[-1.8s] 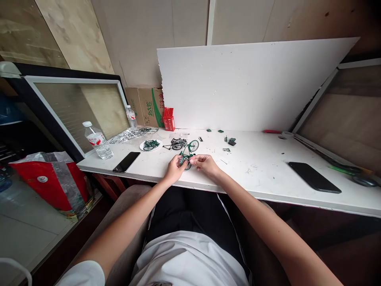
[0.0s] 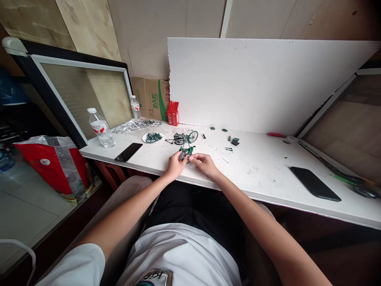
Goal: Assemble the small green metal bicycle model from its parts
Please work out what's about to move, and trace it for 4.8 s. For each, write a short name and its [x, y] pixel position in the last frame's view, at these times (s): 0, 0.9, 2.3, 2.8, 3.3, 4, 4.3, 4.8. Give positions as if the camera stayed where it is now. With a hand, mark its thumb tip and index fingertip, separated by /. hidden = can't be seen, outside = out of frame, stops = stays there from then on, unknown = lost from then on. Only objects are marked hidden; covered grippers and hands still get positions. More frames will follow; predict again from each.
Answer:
small green metal bicycle model: [188, 146] [188, 147] [190, 146] [191, 145] [191, 147] [195, 149] stops
left hand: [190, 156]/[187, 157] [190, 157]/[188, 153] [192, 158]/[189, 153] [193, 159]/[190, 153] [192, 159]/[191, 151] [194, 163]/[193, 153] [193, 162]/[190, 151] [192, 156]/[191, 151]
right hand: [190, 158]/[188, 159] [191, 155]/[191, 157] [191, 157]/[191, 160] [191, 155]/[192, 159] [191, 155]/[191, 159] [195, 151]/[195, 154] stops

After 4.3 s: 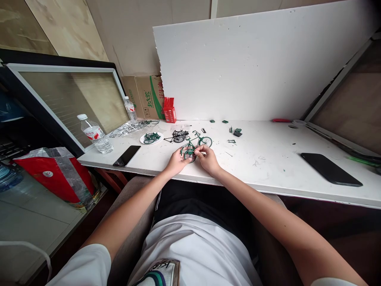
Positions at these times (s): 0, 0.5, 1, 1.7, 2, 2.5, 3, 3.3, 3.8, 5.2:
left hand: [194, 159]/[190, 148] [192, 154]/[190, 148] [195, 163]/[192, 152] [195, 160]/[190, 155] [194, 157]/[191, 155] [195, 160]/[191, 154] [193, 161]/[190, 153] [194, 160]/[192, 155] [192, 155]/[190, 154] [191, 155]/[189, 155]
right hand: [194, 149]/[196, 153] [195, 148]/[196, 151] [196, 148]/[196, 151] [197, 150]/[197, 152] [196, 150]/[196, 152] [196, 151]/[196, 152] [196, 152]/[196, 153] [196, 152]/[196, 153] [194, 150]/[194, 150] [189, 153]/[189, 156]

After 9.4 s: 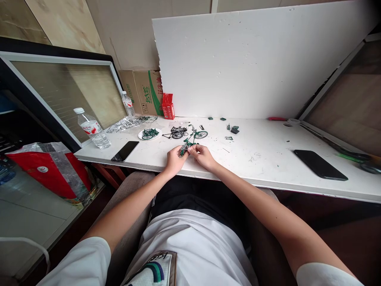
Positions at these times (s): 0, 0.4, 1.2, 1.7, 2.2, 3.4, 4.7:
small green metal bicycle model: [192, 140] [192, 139] [192, 140] [192, 138] [191, 138] [185, 135] [187, 135]
left hand: [191, 152]/[188, 152] [192, 153]/[189, 150] [186, 145]/[188, 149] [185, 144]/[187, 146] [188, 147]/[189, 145] [183, 143]/[183, 144] [185, 144]/[185, 144]
right hand: [188, 148]/[191, 153] [188, 148]/[190, 153] [191, 144]/[192, 151] [190, 145]/[194, 147] [190, 145]/[193, 149] [203, 152]/[204, 152] unknown

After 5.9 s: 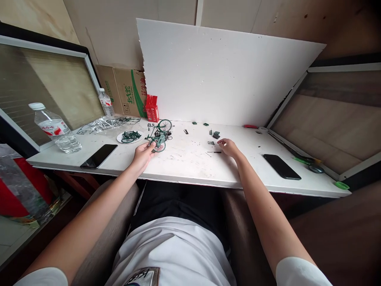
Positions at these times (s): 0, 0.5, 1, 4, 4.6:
small green metal bicycle model: [160, 136] [147, 152] [148, 156] [173, 175] [187, 151]
left hand: [158, 143]/[157, 144] [143, 163]/[145, 162] [142, 167]/[145, 165] [162, 186]/[165, 182] [178, 156]/[180, 156]
right hand: [221, 144]/[218, 144] [227, 140]/[223, 137] [196, 197]/[191, 192] [219, 123]/[215, 124] [213, 142]/[210, 143]

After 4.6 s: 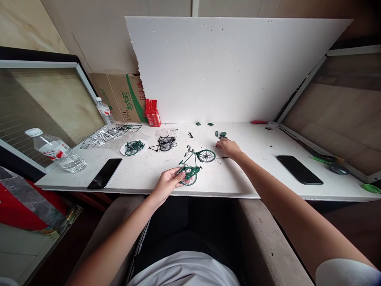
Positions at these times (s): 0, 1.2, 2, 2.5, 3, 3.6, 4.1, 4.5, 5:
small green metal bicycle model: [195, 164] [195, 164] [192, 162] [186, 159] [185, 159] [183, 157] [185, 159] [184, 159] [181, 159]
left hand: [185, 172]/[187, 169] [187, 171]/[189, 167] [186, 170]/[188, 167] [183, 167]/[183, 164] [183, 167]/[183, 166] stops
right hand: [220, 146]/[217, 147] [218, 147]/[216, 147] [214, 139]/[214, 141] [191, 169]/[190, 167] [189, 171]/[187, 170] [187, 173]/[185, 171] [187, 169]/[191, 175] [186, 169]/[191, 175] [186, 172]/[185, 170]

